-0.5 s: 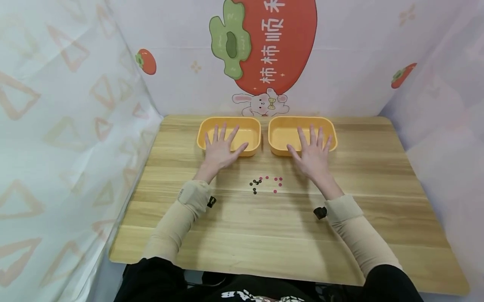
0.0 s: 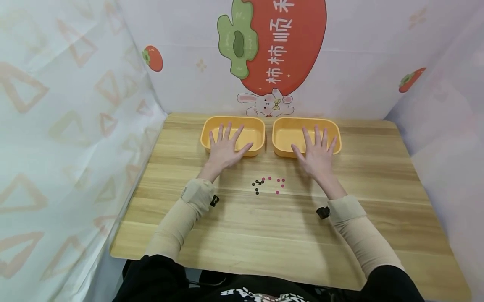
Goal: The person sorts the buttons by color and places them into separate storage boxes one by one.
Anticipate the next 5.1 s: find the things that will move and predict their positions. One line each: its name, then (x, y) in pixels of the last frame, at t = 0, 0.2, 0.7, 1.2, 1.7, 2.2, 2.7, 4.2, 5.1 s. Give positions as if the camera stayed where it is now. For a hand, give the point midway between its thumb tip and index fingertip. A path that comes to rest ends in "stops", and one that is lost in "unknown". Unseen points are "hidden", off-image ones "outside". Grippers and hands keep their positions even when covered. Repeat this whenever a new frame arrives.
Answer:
small black button: (256, 181) (256, 181) (256, 181) (256, 181) (256, 181) (256, 181) (256, 181) hidden (261, 151)
left hand: (247, 134) (246, 133) (244, 131) (237, 131) (219, 124) (203, 125) (205, 129) (204, 130) (203, 123)
right hand: (299, 135) (299, 135) (300, 133) (300, 134) (290, 146) (273, 166) (260, 178) (255, 180) (260, 151)

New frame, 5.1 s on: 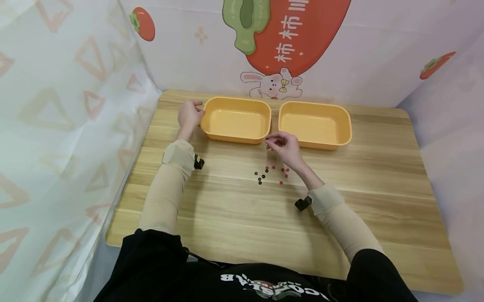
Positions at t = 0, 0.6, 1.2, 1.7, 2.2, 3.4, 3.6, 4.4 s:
small black button: (267, 139) (254, 122) (241, 115) (244, 123) stops
small black button: (256, 174) (256, 174) (256, 174) (256, 174) (256, 174) (257, 167) (259, 161) (269, 154)
right hand: (266, 140) (253, 122) (240, 116) (246, 117) (253, 155) (257, 167) (259, 162) (268, 154)

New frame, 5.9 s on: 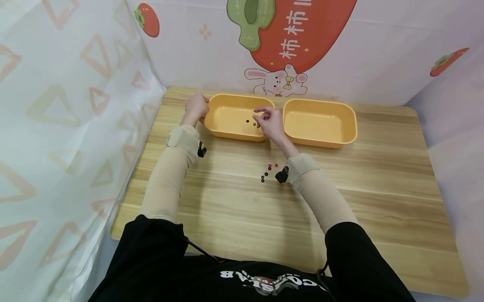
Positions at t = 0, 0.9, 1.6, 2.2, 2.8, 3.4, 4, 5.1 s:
small black button: (262, 180) (262, 180) (262, 180) (263, 180) hidden hidden (268, 163) (272, 126)
right hand: (254, 113) (266, 145) (265, 179) (263, 180) (262, 177) (262, 176) (268, 165) (271, 126)

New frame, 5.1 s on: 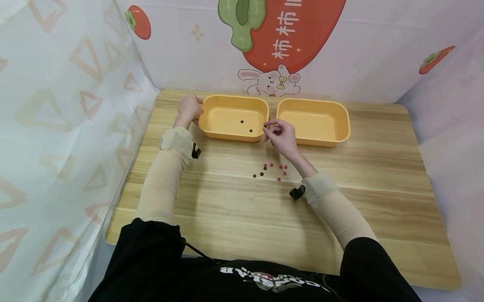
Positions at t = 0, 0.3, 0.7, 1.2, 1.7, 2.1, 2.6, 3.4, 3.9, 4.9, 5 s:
small black button: (265, 126) (258, 121) (247, 113) (245, 128) stops
small black button: (254, 176) (254, 176) (254, 176) (254, 176) (254, 176) (254, 176) (255, 174) (257, 171) (261, 161) (261, 123) (259, 121)
right hand: (264, 126) (257, 119) (246, 113) (252, 116) (259, 137) (261, 156) (254, 174) (257, 173) (261, 162) (260, 124) (258, 121)

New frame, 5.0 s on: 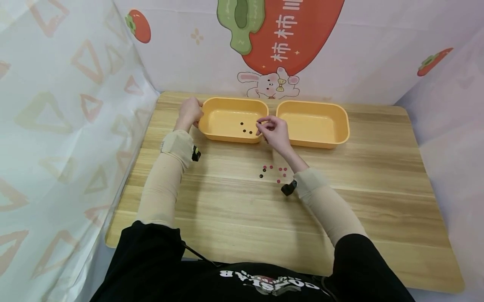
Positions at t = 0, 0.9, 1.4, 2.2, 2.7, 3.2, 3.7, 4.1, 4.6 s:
small black button: (258, 122) (240, 112) (242, 123) stops
small black button: (261, 176) (261, 176) (261, 176) (261, 176) (261, 176) (260, 174) (262, 174) (261, 169) (267, 162)
right hand: (257, 122) (240, 112) (251, 113) (262, 167) (259, 173) (260, 176) (261, 175) (262, 170) (266, 163)

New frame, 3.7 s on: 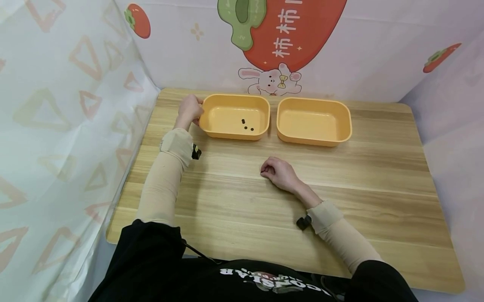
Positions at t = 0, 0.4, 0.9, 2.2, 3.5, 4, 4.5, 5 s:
small black button: (262, 172) (262, 167) (268, 160) (258, 115) stops
small black button: (264, 168) (264, 168) (264, 168) (264, 168) (264, 168) (264, 168) (264, 167) (270, 153)
right hand: (261, 173) (262, 168) (266, 161) (256, 115) (272, 133) (269, 163) (264, 168) (269, 156)

